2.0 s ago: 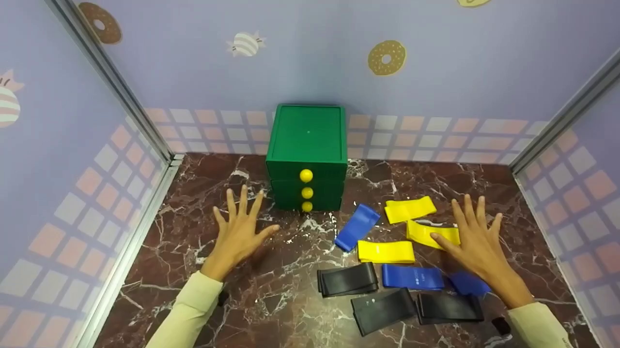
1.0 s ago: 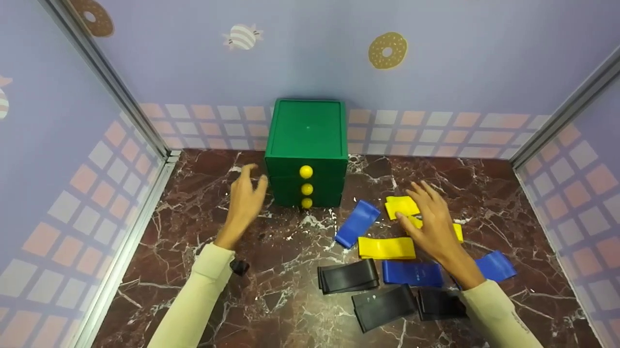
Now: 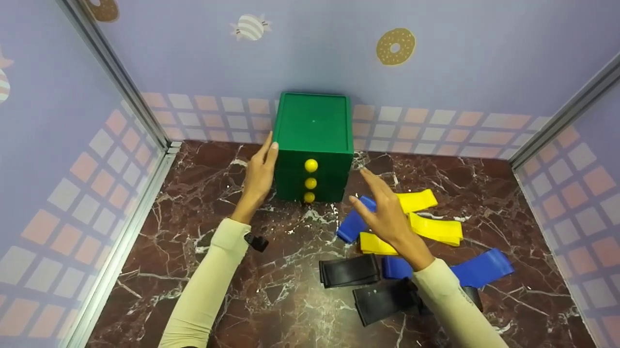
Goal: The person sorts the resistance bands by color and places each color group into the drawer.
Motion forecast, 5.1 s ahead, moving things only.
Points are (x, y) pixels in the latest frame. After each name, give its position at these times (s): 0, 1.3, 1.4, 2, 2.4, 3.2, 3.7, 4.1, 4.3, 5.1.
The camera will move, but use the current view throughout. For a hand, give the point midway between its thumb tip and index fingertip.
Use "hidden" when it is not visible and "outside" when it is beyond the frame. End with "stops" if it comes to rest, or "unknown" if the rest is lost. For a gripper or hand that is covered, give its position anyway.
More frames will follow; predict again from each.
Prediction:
green drawer with yellow knob: (312, 162) (312, 162) (312, 162) (316, 162) (315, 168) (316, 178) (315, 182) stops
right hand: (353, 181) (311, 169) (309, 170) (308, 167) (307, 179) (309, 204) (309, 213) (309, 217) (310, 218) (347, 224)

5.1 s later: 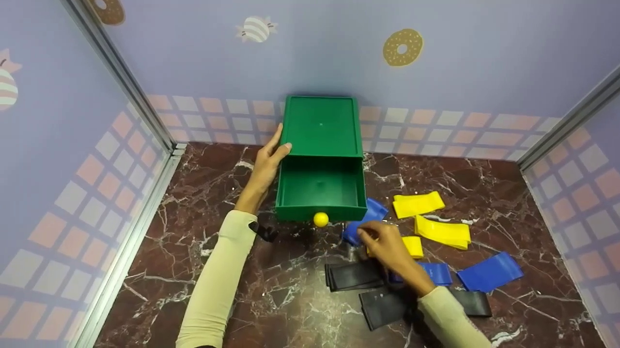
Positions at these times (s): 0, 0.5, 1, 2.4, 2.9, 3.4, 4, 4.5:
blue resistance band: (366, 218) (366, 218) (362, 223) (376, 207) (389, 182) (387, 155) (344, 155) (304, 170)
right hand: (354, 227) (371, 208) (374, 201) (384, 194) (403, 166) (399, 137) (353, 137) (308, 152)

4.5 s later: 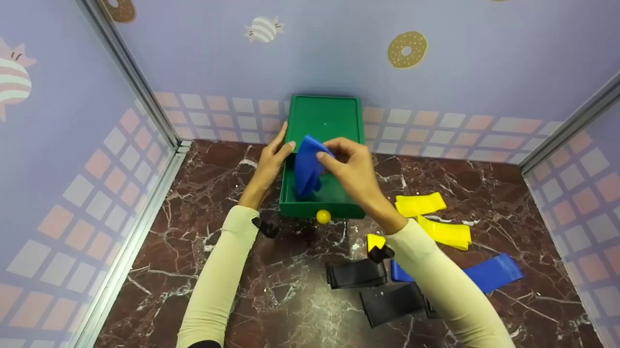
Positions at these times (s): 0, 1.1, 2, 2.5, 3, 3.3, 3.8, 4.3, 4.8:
blue resistance band: (309, 167) (321, 180) (328, 182) stops
right hand: (313, 150) (333, 157) (366, 159) (404, 172) (432, 186) (447, 196) (468, 218) (491, 237) (503, 252)

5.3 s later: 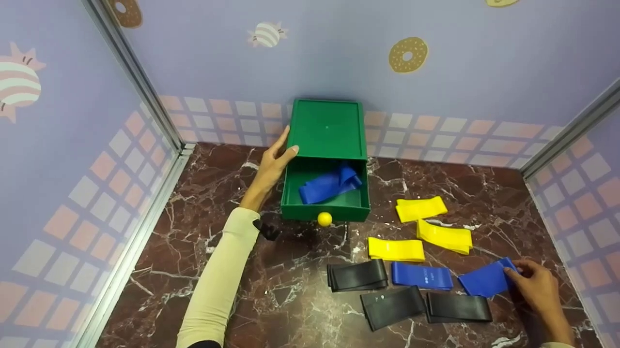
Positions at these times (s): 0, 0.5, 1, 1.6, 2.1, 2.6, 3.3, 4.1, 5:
blue resistance band: (488, 277) (490, 271) (499, 244) (487, 219) (465, 196) (440, 174) (391, 160) (314, 172) (317, 183)
right hand: (505, 261) (510, 252) (510, 230) (494, 205) (471, 180) (443, 158) (395, 142) (312, 148) (328, 166)

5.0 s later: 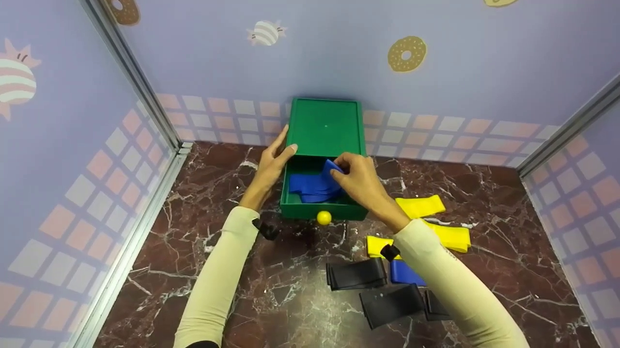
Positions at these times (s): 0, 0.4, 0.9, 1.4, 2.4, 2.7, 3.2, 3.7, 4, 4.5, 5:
blue resistance band: (406, 273) (406, 273) (406, 273) (406, 273) (406, 273) (406, 273) (406, 273) (406, 273) (406, 273) (424, 274) (425, 275)
right hand: (327, 165) (331, 167) (353, 159) (382, 166) (411, 205) (412, 220) (417, 236) (425, 250) (430, 255) (434, 263) (436, 270)

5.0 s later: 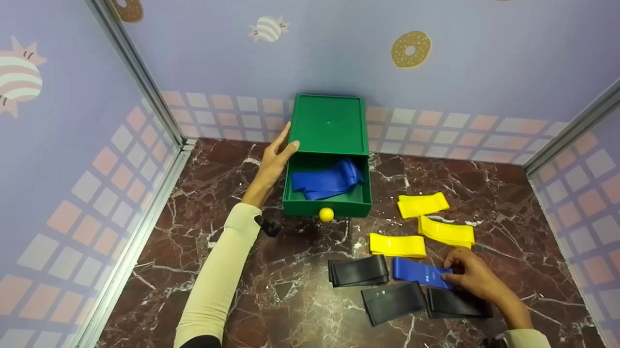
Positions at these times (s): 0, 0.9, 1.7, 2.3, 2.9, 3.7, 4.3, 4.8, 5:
blue resistance band: (423, 273) (428, 262) (441, 204) (422, 178) (386, 161) (323, 180) (311, 186) (319, 189) (320, 191)
right hand: (439, 268) (442, 250) (449, 193) (430, 162) (393, 144) (323, 162) (313, 175) (329, 175) (331, 179)

